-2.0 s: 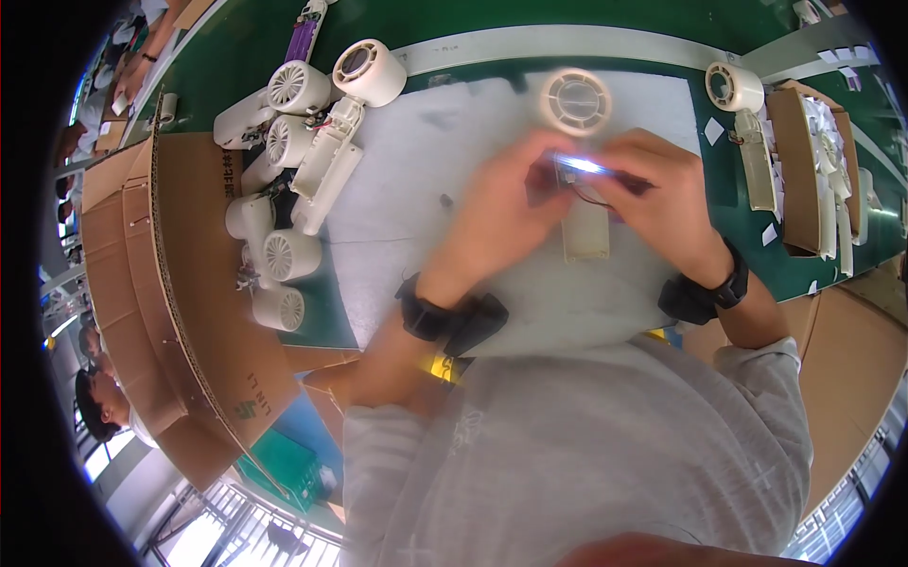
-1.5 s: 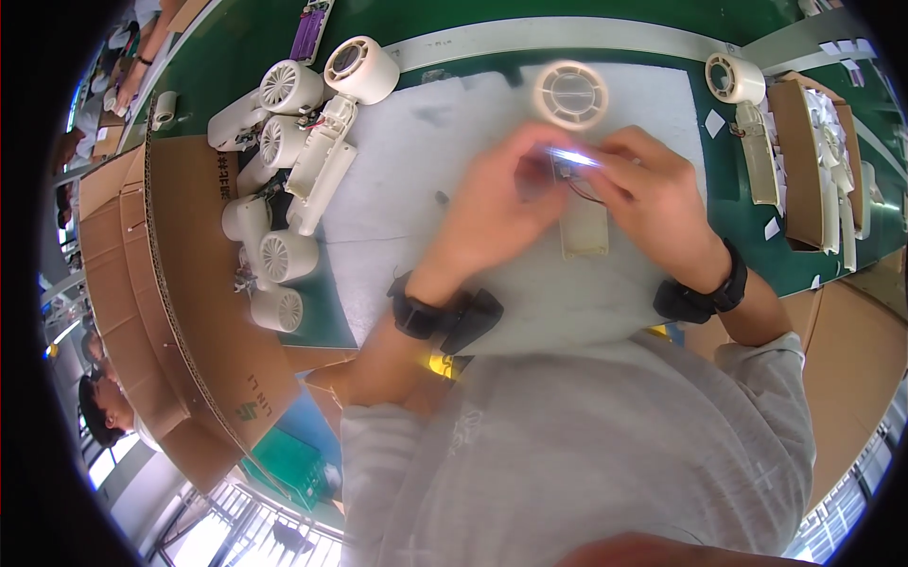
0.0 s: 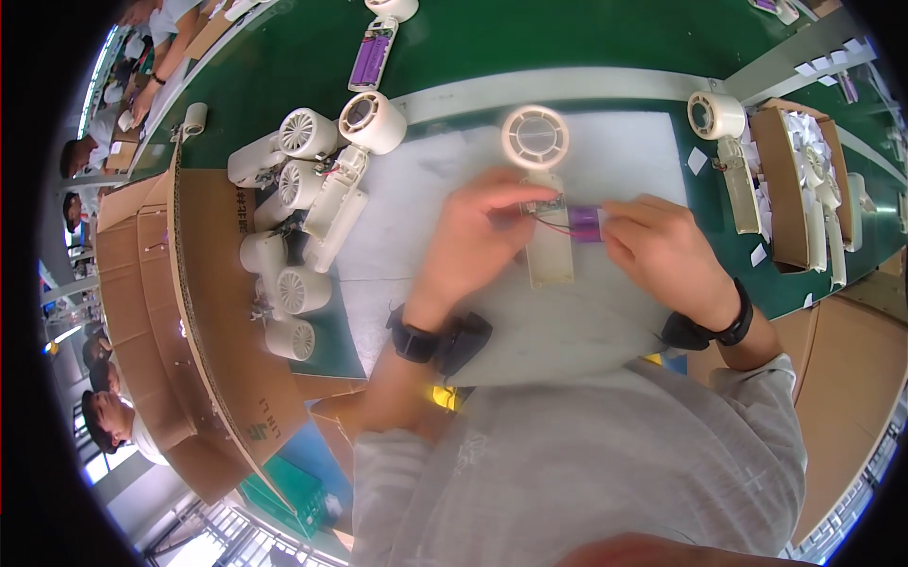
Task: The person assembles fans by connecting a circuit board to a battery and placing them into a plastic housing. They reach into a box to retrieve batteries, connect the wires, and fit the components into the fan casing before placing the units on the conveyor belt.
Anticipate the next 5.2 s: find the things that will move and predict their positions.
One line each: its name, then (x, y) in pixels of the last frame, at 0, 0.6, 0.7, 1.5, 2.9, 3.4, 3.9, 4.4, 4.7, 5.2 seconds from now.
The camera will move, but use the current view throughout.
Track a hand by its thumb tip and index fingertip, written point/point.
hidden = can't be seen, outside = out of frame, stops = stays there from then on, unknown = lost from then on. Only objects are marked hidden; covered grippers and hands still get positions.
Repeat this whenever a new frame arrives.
white handheld fan housing: (543, 194) (543, 194) (543, 194) (543, 194) (533, 206) (527, 200) (532, 200) (525, 198) (535, 210) (489, 176)
purple battery pack: (596, 224) (575, 218) (576, 216) (595, 206) (564, 259) (559, 248) (561, 247) (547, 242) (551, 253) (531, 219)
left hand: (527, 225)/(554, 194) (513, 217)/(537, 187) (512, 216)/(535, 185) (523, 213)/(544, 181) (545, 223)/(564, 189) (535, 218)/(566, 186) (546, 219)/(569, 189) (554, 235)/(568, 186) (555, 239)/(563, 182) (559, 209)/(562, 154)
right hand: (617, 245)/(618, 232) (601, 251)/(603, 238) (600, 250)/(602, 238) (659, 184)/(658, 138) (586, 298)/(560, 224) (588, 284)/(567, 236) (587, 276)/(585, 248) (571, 271)/(573, 228) (570, 273)/(552, 209) (573, 218)/(548, 168)

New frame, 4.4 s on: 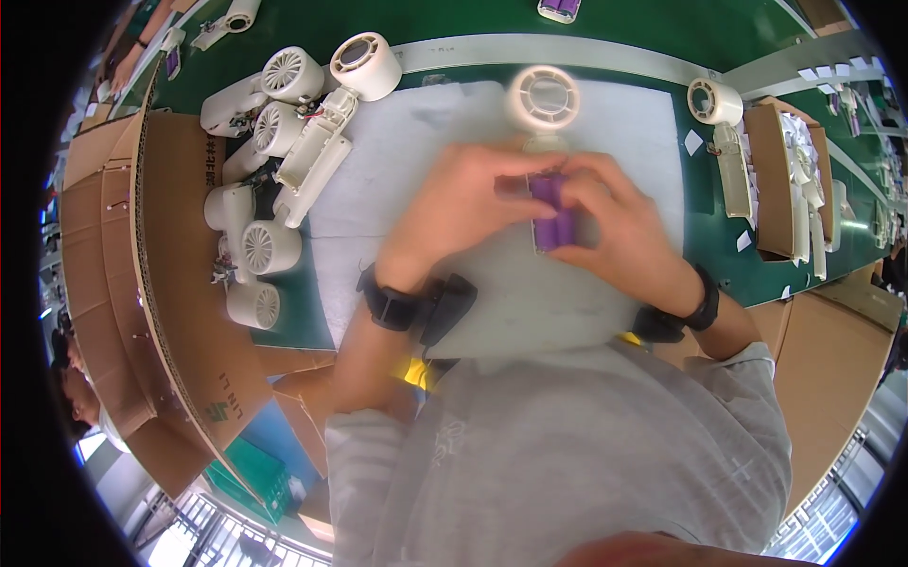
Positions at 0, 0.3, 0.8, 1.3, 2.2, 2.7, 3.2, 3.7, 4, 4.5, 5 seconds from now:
white handheld fan housing: (548, 156) (560, 168) (512, 127) (565, 33) stops
purple battery pack: (552, 211) (560, 222) (541, 183) (591, 47) stops
white handheld fan housing: outside outside outside outside (553, 149) (578, 161) (601, 134) (600, 141) (597, 140) (592, 150) (589, 150)
left hand: (545, 209)/(564, 159) (545, 214)/(558, 155) (551, 182)/(561, 126) (545, 130)/(547, 111) (598, 140)/(598, 110) (616, 113)/(631, 98) (635, 101)/(654, 84) (635, 105)/(650, 92) (634, 107)/(648, 93) (633, 114)/(647, 95) (628, 115)/(646, 98)
right hand: (558, 248)/(566, 202) (557, 251)/(546, 182) (563, 194)/(543, 139) outside (580, 258)/(554, 238) (155, 349)/(128, 287) (220, 260)/(183, 254) (209, 252)/(181, 244) (215, 248)/(195, 249) (208, 262)/(196, 250) (212, 255)/(194, 247)

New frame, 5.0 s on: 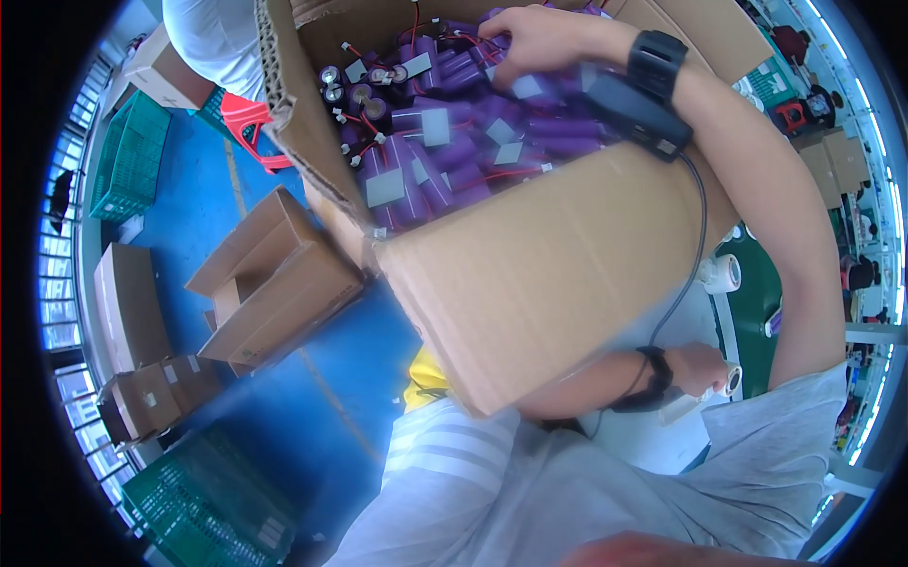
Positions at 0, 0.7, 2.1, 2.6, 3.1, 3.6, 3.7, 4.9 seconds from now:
white handheld fan housing: (705, 391) (702, 391) (663, 355) (650, 389) (674, 394) (675, 389) (679, 390) (692, 394)
bunch of purple battery packs: (528, 74) (550, 35) (652, 307) (668, 305) stops
purple battery pack: hidden hidden hidden (695, 288) (762, 262) (760, 280) (772, 336) (656, 403)
white handheld fan housing: hidden hidden (775, 265) (775, 265) (761, 253) (752, 262) (761, 310) (712, 432)
left hand: (697, 387)/(710, 390) (697, 388)/(710, 390) (629, 344)/(645, 331) (647, 362)/(662, 354) (649, 390)/(661, 390) (650, 383)/(658, 385) (653, 382)/(660, 382) (643, 366)/(659, 371)
right hand: (498, 81)/(481, 46) (542, 13)/outside (664, 267)/(651, 247) (685, 288)/(690, 268) (749, 270)/(756, 250) (753, 287)/(758, 283) (754, 334)/(755, 340) (648, 387)/(670, 384)

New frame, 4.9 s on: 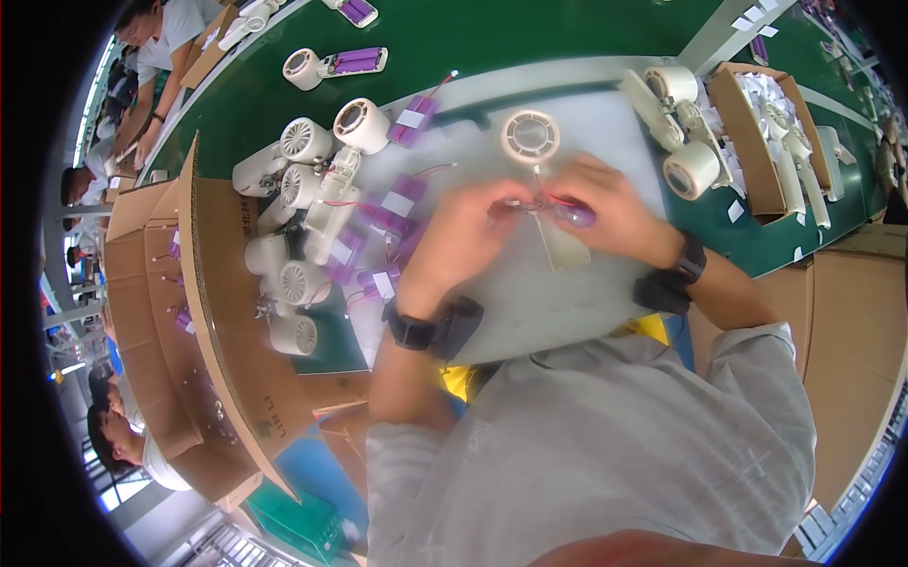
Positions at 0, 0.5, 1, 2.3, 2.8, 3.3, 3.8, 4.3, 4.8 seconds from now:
purple battery pack: (573, 214) (567, 232) (594, 209) (585, 213) (589, 199) (590, 207) (576, 208) (579, 197) (577, 194)
small circuit board with display: (519, 204) (520, 217) (515, 205) (520, 211) (522, 207) (521, 203) (547, 195) (545, 184) (547, 183)
left hand: (513, 218)/(530, 197) (511, 227)/(529, 208) (521, 220)/(528, 205) (519, 230)/(533, 194) (522, 225)/(526, 194) (524, 219)/(529, 187) (525, 216)/(537, 177) stops
right hand: (549, 214)/(547, 193) (552, 230)/(542, 211) (557, 215)/(564, 209) (555, 228)/(547, 217) (558, 217)/(546, 207) (559, 218)/(553, 213) (548, 214)/(545, 177) (551, 208)/(545, 170) (547, 207)/(542, 169)

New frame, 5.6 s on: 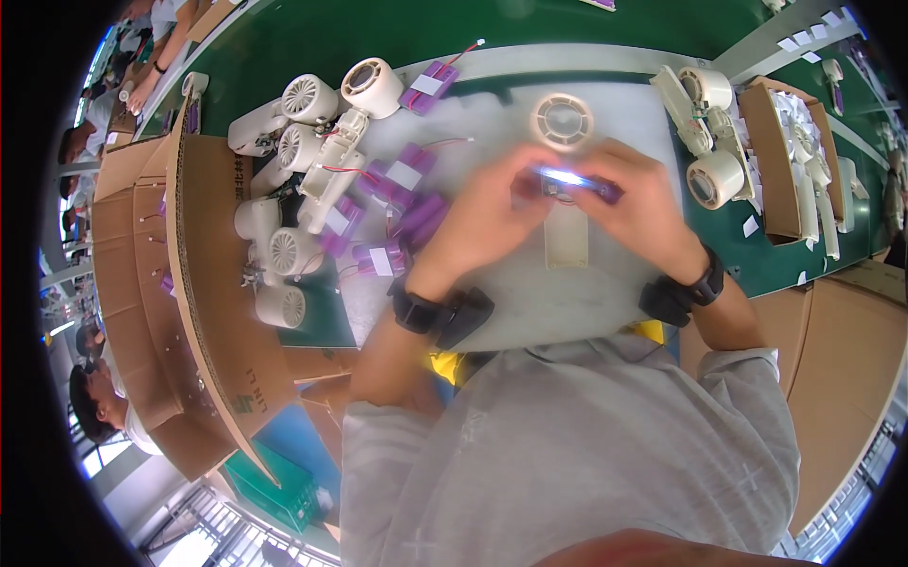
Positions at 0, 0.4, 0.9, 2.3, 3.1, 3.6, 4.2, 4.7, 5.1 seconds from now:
purple battery pack: (599, 189) (597, 192) (598, 177) (586, 209) (592, 207) (606, 207) (597, 233) (585, 236) (577, 234)
small circuit board with display: (563, 179) (560, 179) (560, 187) (539, 177) (544, 175) (550, 175) (542, 180) (540, 181) hidden
left hand: (550, 203)/(557, 167) (550, 204)/(556, 169) (543, 185)/(561, 169) (531, 192)/(548, 163) (539, 192)/(556, 164) (542, 193)/(557, 167) (537, 197)/(553, 165) (535, 195)/(547, 163) (530, 191)/(541, 166)
right hand: (577, 191)/(571, 169) (577, 190)/(571, 168) (570, 184)/(580, 165) (607, 233)/(615, 229) (614, 227)/(620, 222) (790, 149)/(791, 139) (595, 239)/(581, 210) (599, 286)/(559, 208) (587, 277)/(558, 202)

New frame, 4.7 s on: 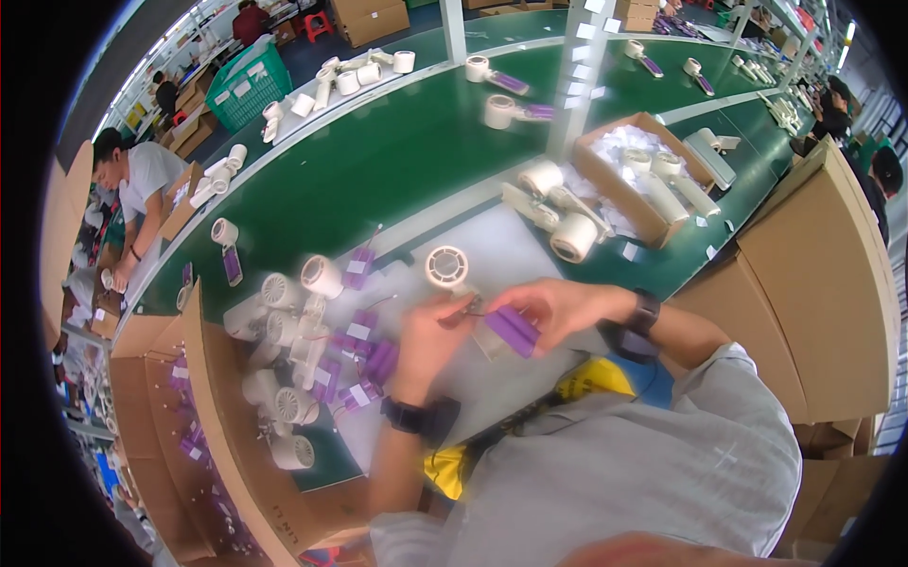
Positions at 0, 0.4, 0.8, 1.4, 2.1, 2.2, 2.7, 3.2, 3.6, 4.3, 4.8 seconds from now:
white handheld fan housing: (467, 302) (467, 303) (465, 302) (468, 297) (464, 298) (463, 297) (463, 300) (472, 290) (481, 293) (474, 291) (393, 135)
purple battery pack: (512, 330) (505, 331) (488, 338) (488, 334) (482, 333) (480, 332) (477, 334) (490, 324) (501, 330) (494, 325) (398, 151)
left hand: (469, 319)/(468, 292) (464, 318)/(464, 296) (460, 320)/(466, 296) (459, 319)/(468, 294) (458, 317)/(464, 295) (459, 319)/(464, 295) (470, 333)/(462, 294) (482, 325)/(475, 287) (490, 325)/(487, 288) (479, 315)/(470, 280) (378, 316)/(375, 300)
right hand: (538, 360)/(485, 319) (526, 358)/(482, 314) (509, 364)/(479, 320) (510, 359)/(495, 335) (505, 358)/(495, 335) (501, 354)/(486, 329) (494, 354)/(474, 320) (501, 341)/(485, 310) (485, 313)/(483, 299) (510, 335)/(479, 298) (521, 212)/(514, 184)

